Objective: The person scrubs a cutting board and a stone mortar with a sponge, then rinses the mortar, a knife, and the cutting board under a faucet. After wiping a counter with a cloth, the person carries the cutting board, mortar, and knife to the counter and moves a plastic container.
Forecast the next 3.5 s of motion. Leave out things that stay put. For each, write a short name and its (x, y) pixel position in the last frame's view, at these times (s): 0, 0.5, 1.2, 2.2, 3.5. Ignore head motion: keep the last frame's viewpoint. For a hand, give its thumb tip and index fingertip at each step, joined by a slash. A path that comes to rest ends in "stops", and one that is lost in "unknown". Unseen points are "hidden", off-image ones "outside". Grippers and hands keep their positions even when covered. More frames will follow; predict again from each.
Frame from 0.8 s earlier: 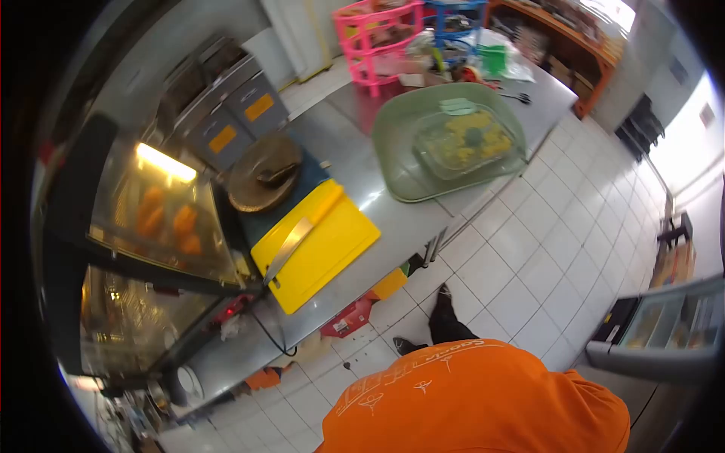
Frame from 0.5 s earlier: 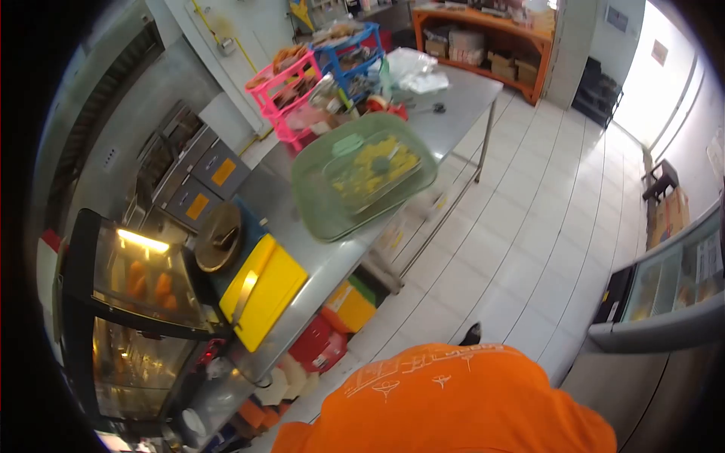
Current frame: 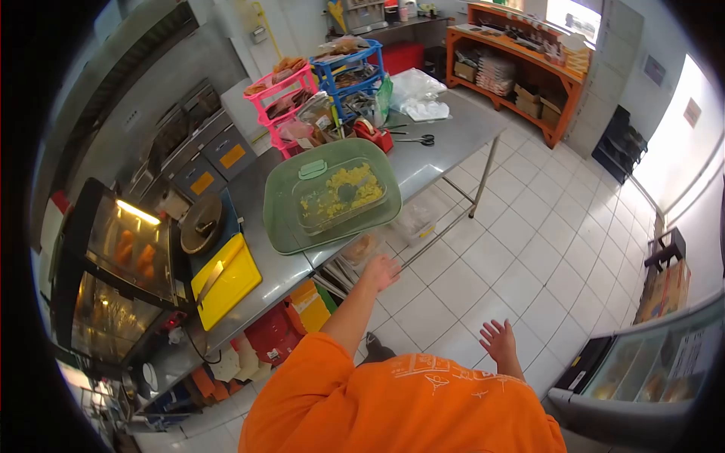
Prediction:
green plastic container with yellow food: (332, 195) (332, 195) (317, 200) (262, 195) (262, 184)
left hand: (385, 248)/(390, 250) (381, 234)/(385, 229) (330, 223)/(333, 207) (227, 237)/(235, 221) (329, 187)/(320, 177)
right hand: (506, 316)/(491, 317) (438, 240)/(432, 246) (375, 189)/(373, 196) (298, 211)/(293, 219) (409, 203)/(407, 210)

